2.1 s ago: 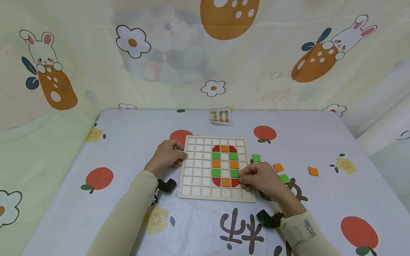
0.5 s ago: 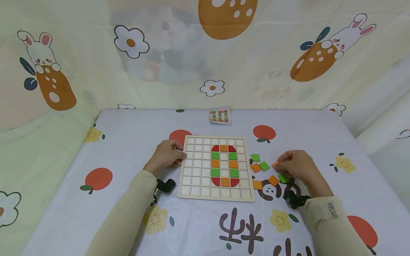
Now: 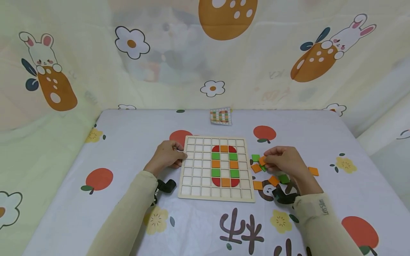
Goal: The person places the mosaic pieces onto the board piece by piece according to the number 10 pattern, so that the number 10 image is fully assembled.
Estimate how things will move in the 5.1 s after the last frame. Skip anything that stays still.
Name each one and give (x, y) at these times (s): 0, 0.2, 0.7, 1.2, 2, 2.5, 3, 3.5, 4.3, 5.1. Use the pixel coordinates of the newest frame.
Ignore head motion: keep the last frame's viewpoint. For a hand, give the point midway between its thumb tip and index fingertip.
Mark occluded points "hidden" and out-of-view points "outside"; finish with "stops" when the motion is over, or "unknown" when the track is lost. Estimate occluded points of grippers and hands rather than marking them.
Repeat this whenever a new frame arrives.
orange square tile: (263, 161) (253, 158) (233, 150) (213, 147) (192, 146) stops
right hand: (268, 155) (259, 153) (241, 146) (222, 143) (201, 142) (200, 143) (199, 143) (206, 139) (261, 153) (260, 158)

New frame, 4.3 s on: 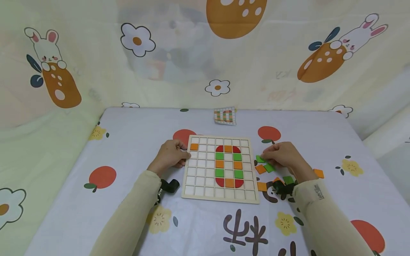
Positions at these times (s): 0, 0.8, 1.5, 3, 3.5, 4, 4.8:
green square tile: (260, 159) (258, 159) (255, 153) (206, 146) (204, 147) stops
right hand: (266, 154) (264, 159) (260, 149) (213, 142) (210, 142) (207, 146) (223, 144)

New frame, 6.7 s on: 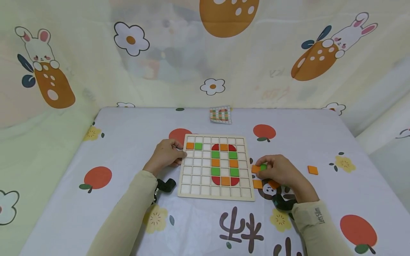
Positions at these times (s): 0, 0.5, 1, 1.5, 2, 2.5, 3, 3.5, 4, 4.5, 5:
orange square tile: (256, 169) (255, 170) (243, 159) (215, 151) (201, 151) (198, 152) stops
right hand: (260, 170) (260, 169) (248, 155) (222, 149) (209, 147) (206, 149) (205, 149) (205, 149) (221, 145) (260, 158) (267, 168)

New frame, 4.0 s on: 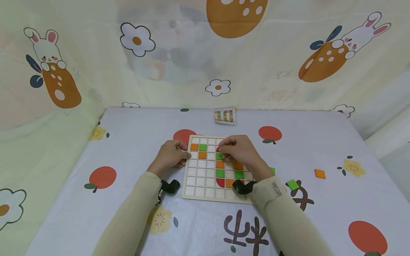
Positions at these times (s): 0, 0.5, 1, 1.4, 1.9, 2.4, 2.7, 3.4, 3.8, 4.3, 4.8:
green square tile: (272, 171) (272, 171) (270, 172) (264, 167) (236, 158) (211, 162) (204, 162) stops
right hand: (225, 147) (265, 160) (273, 171) (267, 163) (242, 154) (219, 157) (212, 157) (211, 158) (211, 158) (217, 157) (266, 174)

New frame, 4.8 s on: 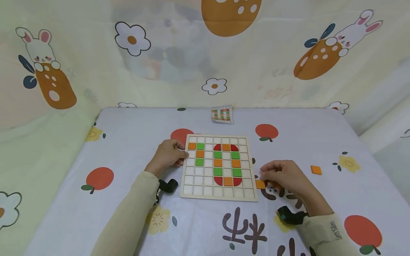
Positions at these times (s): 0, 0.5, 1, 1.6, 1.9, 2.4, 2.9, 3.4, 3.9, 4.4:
orange square tile: (260, 184) (260, 184) (260, 186) (258, 184) (244, 179) (215, 171) (202, 168) (199, 169) stops
right hand: (263, 171) (266, 184) (268, 184) (264, 180) (251, 175) (224, 166) (210, 164) (207, 164) stops

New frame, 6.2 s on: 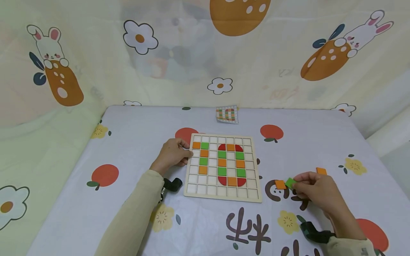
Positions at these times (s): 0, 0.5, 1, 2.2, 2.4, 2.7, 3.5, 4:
green square tile: (291, 183) (262, 172) (227, 172) (203, 179) stops
right hand: (296, 181) (269, 169) (235, 168) (212, 173) (212, 173) (212, 173) (224, 154) (264, 171)

